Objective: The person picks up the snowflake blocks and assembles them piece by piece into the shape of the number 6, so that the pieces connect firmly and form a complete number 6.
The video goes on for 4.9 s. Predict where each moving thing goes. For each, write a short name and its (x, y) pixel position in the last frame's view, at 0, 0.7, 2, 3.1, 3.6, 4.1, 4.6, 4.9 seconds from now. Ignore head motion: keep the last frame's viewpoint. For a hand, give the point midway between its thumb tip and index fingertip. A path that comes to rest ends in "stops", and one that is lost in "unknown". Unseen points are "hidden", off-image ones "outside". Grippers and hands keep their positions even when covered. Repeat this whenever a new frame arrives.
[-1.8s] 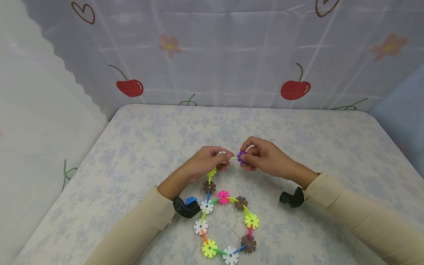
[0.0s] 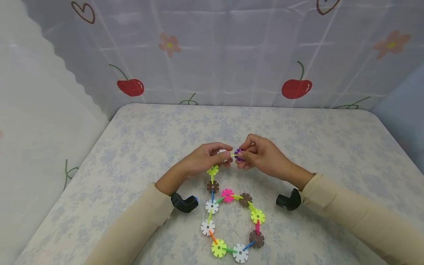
blue snowflake block: (192, 200) (192, 200) (212, 160) (229, 153) (230, 151) stops
purple snowflake block: (239, 155) (244, 153) (243, 155) (250, 166) stops
left hand: (231, 151) (194, 201) (213, 164) (228, 156) (229, 155) (228, 151) (222, 151) (224, 162)
right hand: (243, 154) (246, 151) (245, 152) (251, 154) (252, 156) (255, 159) (251, 155) (241, 149)

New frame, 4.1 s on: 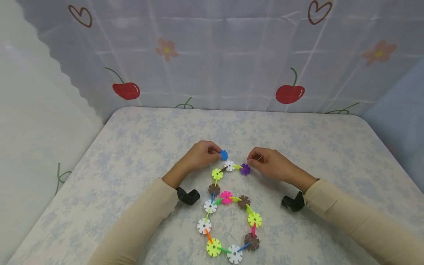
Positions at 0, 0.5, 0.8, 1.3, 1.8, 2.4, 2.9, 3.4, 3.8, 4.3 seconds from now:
blue snowflake block: (224, 155) (225, 153) (225, 153) (227, 150) (239, 154) (243, 159) (241, 157) (241, 158) (240, 156) (241, 153)
purple snowflake block: (245, 169) (245, 169) (245, 169) (246, 170) (235, 162) (233, 159) (232, 158) (232, 159) (232, 157) (233, 154)
left hand: (224, 155) (218, 155) (220, 166) (232, 167) (224, 161) (229, 161) (227, 161) (227, 162) (226, 161) (228, 158)
right hand: (250, 162) (246, 159) (237, 153) (226, 156) (241, 153) (248, 162) (246, 161) (245, 162) (243, 161) (244, 158)

